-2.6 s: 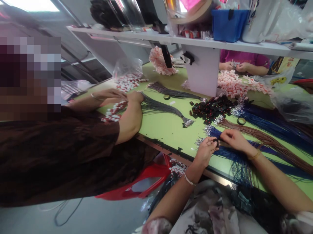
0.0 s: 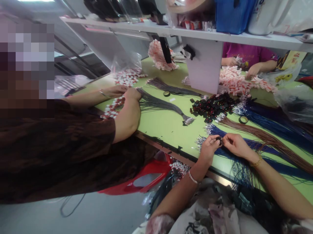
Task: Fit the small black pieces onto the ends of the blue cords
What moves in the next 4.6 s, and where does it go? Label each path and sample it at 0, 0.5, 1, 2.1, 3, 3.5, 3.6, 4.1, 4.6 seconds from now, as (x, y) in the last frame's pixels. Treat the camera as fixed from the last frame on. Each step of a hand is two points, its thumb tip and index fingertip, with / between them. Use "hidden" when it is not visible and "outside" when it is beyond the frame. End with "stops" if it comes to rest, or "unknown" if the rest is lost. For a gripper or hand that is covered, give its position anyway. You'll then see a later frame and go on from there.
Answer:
small black connector: hidden hidden hidden (199, 124) (209, 138) (209, 138) (209, 138) (211, 140) (210, 146)
right hand: (224, 141)/(225, 145) (223, 142)/(226, 145) (220, 146)/(222, 146) (212, 136)/(213, 139) (216, 141)/(218, 145) (216, 141)/(218, 145) (216, 141)/(218, 145) (215, 141)/(217, 145) (215, 142)/(216, 146)

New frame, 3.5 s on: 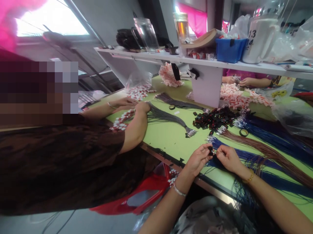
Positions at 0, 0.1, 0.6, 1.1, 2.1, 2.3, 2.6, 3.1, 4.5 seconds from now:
small black connector: (211, 151) (211, 151) (213, 153) (212, 159) (214, 152) (215, 152) (217, 152) (216, 153) (219, 153)
left hand: (211, 151)/(212, 146) (211, 151)/(212, 146) (213, 152)/(212, 148) (213, 157)/(211, 154) (214, 152)/(214, 148) (215, 152)/(214, 147) (216, 152)/(216, 147) (216, 153)/(216, 149) (220, 151)/(219, 149)
right hand: (218, 154)/(220, 158) (218, 154)/(220, 158) (217, 153)/(219, 158) (217, 155)/(218, 159) (219, 144)/(219, 147) (221, 152)/(222, 155) (222, 154)/(225, 158) (222, 155)/(224, 159) (223, 137)/(223, 139)

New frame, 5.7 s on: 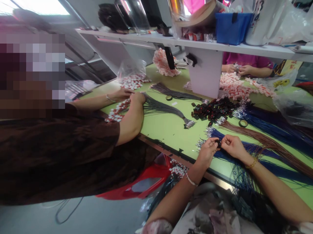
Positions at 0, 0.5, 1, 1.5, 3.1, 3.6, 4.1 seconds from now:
small black connector: hidden hidden hidden hidden hidden (200, 127) (211, 139)
right hand: (223, 144)/(224, 147) (223, 144)/(224, 147) (223, 144)/(225, 147) (223, 145)/(225, 148) (221, 147)/(220, 149) (218, 143)/(218, 146) (217, 142)/(219, 146)

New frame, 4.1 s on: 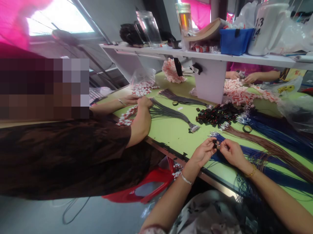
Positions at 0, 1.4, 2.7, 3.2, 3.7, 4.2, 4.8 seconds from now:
small black connector: (215, 144) (216, 148) (218, 146) (218, 146) (218, 147) (218, 148) (221, 145)
left hand: (215, 145)/(215, 140) (218, 149)/(216, 145) (218, 146)/(217, 142) (218, 147)/(217, 143) (219, 148)/(217, 144) (219, 148)/(217, 144) (222, 145)/(221, 142)
right hand: (221, 147)/(223, 151) (220, 150)/(222, 155) (224, 148)/(225, 151) (223, 148)/(226, 152) (223, 149)/(223, 151) (222, 150)/(223, 153) (229, 134)/(229, 135)

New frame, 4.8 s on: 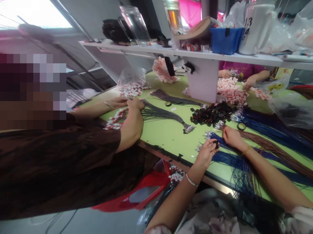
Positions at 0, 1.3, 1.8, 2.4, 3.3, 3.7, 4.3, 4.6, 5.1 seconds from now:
small black connector: hidden hidden hidden hidden hidden (192, 139) (207, 143) (210, 145) (211, 149)
left hand: (217, 144)/(216, 141) (218, 147)/(217, 142) (223, 154)/(223, 147) (214, 136)/(218, 133) (198, 138)/(199, 140) (195, 141)/(195, 140) (206, 144)/(207, 138) (209, 145)/(211, 140) (211, 148)/(210, 144)
right hand: (224, 133)/(224, 134) (221, 147)/(221, 149) (224, 140)/(227, 145) (219, 150)/(220, 153) (223, 147)/(226, 149) (217, 140)/(219, 139) (215, 146)/(217, 149) (216, 149)/(217, 151) (216, 152)/(216, 155)

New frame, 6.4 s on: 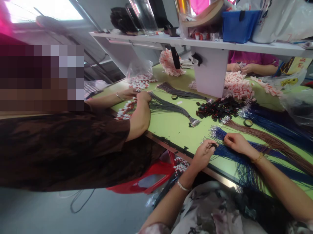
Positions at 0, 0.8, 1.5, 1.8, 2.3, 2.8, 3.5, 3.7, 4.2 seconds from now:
small black connector: (214, 147) (214, 146) (214, 148) (213, 148) (215, 142) (217, 144) (218, 145) (219, 142) (219, 140)
left hand: (216, 148)/(217, 144) (216, 148)/(218, 144) (215, 147)/(214, 144) (214, 147)/(213, 143) (215, 142)/(214, 138) (216, 142)/(216, 139) (219, 144)/(216, 141) (220, 142)/(218, 139) (220, 140)/(219, 138)
right hand: (226, 140)/(226, 143) (227, 138)/(228, 137) (226, 136)/(227, 136) (226, 133)/(227, 134) (220, 138)/(220, 140) (223, 145)/(225, 147) (221, 147)/(223, 150) (223, 139)/(225, 143) (226, 128)/(226, 130)

